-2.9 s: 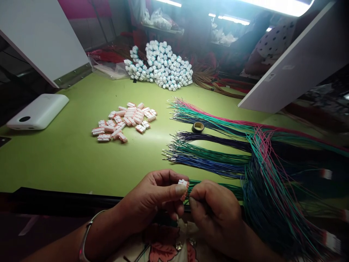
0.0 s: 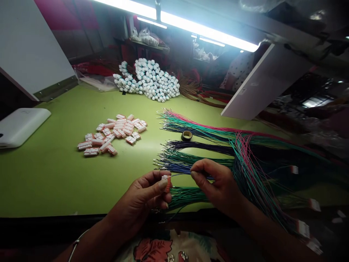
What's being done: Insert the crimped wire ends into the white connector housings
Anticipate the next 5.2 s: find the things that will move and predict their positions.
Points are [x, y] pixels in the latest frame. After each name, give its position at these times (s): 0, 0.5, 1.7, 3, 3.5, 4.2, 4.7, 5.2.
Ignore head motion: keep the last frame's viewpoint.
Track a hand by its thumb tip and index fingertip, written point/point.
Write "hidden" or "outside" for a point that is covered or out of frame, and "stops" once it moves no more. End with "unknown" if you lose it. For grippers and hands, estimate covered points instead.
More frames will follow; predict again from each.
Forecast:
blue crimped wire: [188, 173] [179, 189] [176, 190] [179, 186] [193, 178] [192, 179] stops
left hand: [170, 182]/[170, 177] [170, 184]/[173, 178] [174, 187]/[174, 182] [174, 183]/[174, 178] [170, 175]/[170, 171] stops
right hand: [194, 174]/[193, 178] [185, 189]/[185, 197] [178, 188]/[183, 201] [184, 185]/[184, 193] [194, 157]/[196, 161] [192, 159]/[191, 158] [190, 157]/[192, 161] [190, 152]/[190, 156]

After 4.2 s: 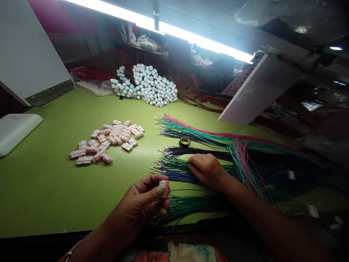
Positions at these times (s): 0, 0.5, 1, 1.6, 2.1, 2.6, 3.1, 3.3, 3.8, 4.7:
white and orange connector housing: [164, 188] [164, 189] [164, 189] [164, 189] [166, 191] [168, 192] [168, 192] [169, 193] [170, 196] [167, 194]
blue crimped wire: [191, 190] [191, 191] [190, 192] [185, 191] [177, 195] hidden hidden hidden hidden hidden
green crimped wire: hidden [188, 164] [187, 158] [173, 161] [178, 189] [177, 195] [177, 197] [177, 196] [176, 197] [174, 195]
left hand: [168, 186]/[167, 182] [168, 187]/[168, 182] [167, 187]/[167, 182] [167, 187]/[167, 183] [168, 189]/[170, 183] [169, 189]/[171, 185] [172, 191]/[171, 186] [172, 192]/[171, 187] [174, 197]/[174, 192] [172, 193]/[171, 189]
right hand: [191, 166]/[189, 165] [188, 165]/[191, 168] [189, 159]/[189, 164] [174, 163]/[175, 167] [181, 188]/[182, 194] [181, 194]/[183, 201] [180, 196]/[186, 204] [179, 195]/[185, 205] [176, 197]/[182, 209] [176, 195]/[178, 205]

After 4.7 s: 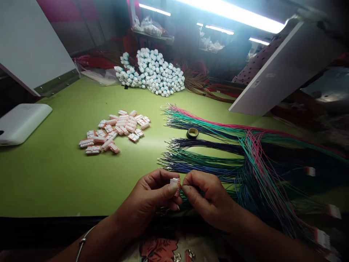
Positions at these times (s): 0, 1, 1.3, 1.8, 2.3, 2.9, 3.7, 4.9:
white and orange connector housing: [175, 186] [173, 176] [172, 177] [172, 177] [174, 179] [177, 181] [177, 181] [190, 168]
green crimped wire: [182, 187] [194, 177] [192, 178] [192, 178] hidden hidden hidden hidden
dark purple crimped wire: hidden [202, 143] [199, 141] [200, 141] [189, 169] [188, 181] [186, 182] [197, 169]
left hand: [180, 185]/[178, 181] [176, 176]/[175, 171] [177, 176]/[175, 172] [176, 175]/[175, 171] [177, 178]/[178, 173] [179, 179]/[180, 175] [180, 180]/[181, 179] [197, 166]/[193, 165]
right hand: [185, 188]/[186, 198] [204, 146]/[203, 148] [206, 142]/[204, 146] [204, 143]/[202, 145] [191, 173]/[186, 171] [194, 180]/[193, 186] [193, 183]/[193, 189] [200, 171]/[202, 179]

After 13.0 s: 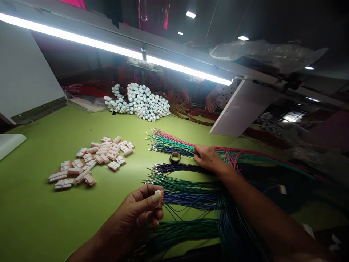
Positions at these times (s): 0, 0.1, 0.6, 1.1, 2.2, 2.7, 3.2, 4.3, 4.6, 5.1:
navy crimped wire: [194, 153] [193, 153] [179, 145] [168, 163] [168, 190] [168, 192] [168, 194] [166, 195] [166, 193] [167, 196]
right hand: [196, 155]/[195, 155] [196, 155]/[194, 155] [180, 145]/[179, 146] [169, 165]/[168, 166] [172, 190]/[169, 194] [171, 194]/[175, 202] [168, 196]/[173, 202] [169, 196]/[172, 203] [169, 195]/[172, 202] [170, 199]/[172, 205]

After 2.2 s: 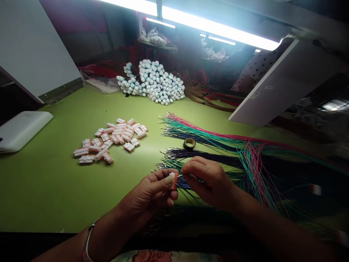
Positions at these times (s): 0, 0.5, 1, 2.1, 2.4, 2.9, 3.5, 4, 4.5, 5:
white and orange connector housing: [173, 180] [174, 181] [175, 182] [174, 183] [174, 183] [175, 184] [171, 178] [168, 174] stops
navy crimped wire: [182, 175] [182, 176] [182, 178] [180, 179] [180, 178] [181, 181] [178, 173] [191, 180] stops
teal crimped wire: hidden hidden hidden hidden hidden hidden hidden [203, 135] [204, 130] [204, 122]
left hand: [176, 178]/[178, 175] [177, 180]/[178, 174] [178, 182]/[179, 178] [179, 182]/[179, 180] [179, 182]/[179, 180] [178, 181]/[179, 180] [175, 176]/[174, 172] [173, 173]/[172, 168] stops
right hand: [187, 176]/[183, 179] [186, 179]/[189, 188] [182, 181]/[187, 187] [183, 181]/[186, 188] [183, 180]/[186, 187] [183, 183]/[186, 190] [181, 174]/[184, 180] [203, 135]/[205, 136] [203, 129]/[204, 132] [200, 119]/[201, 125]

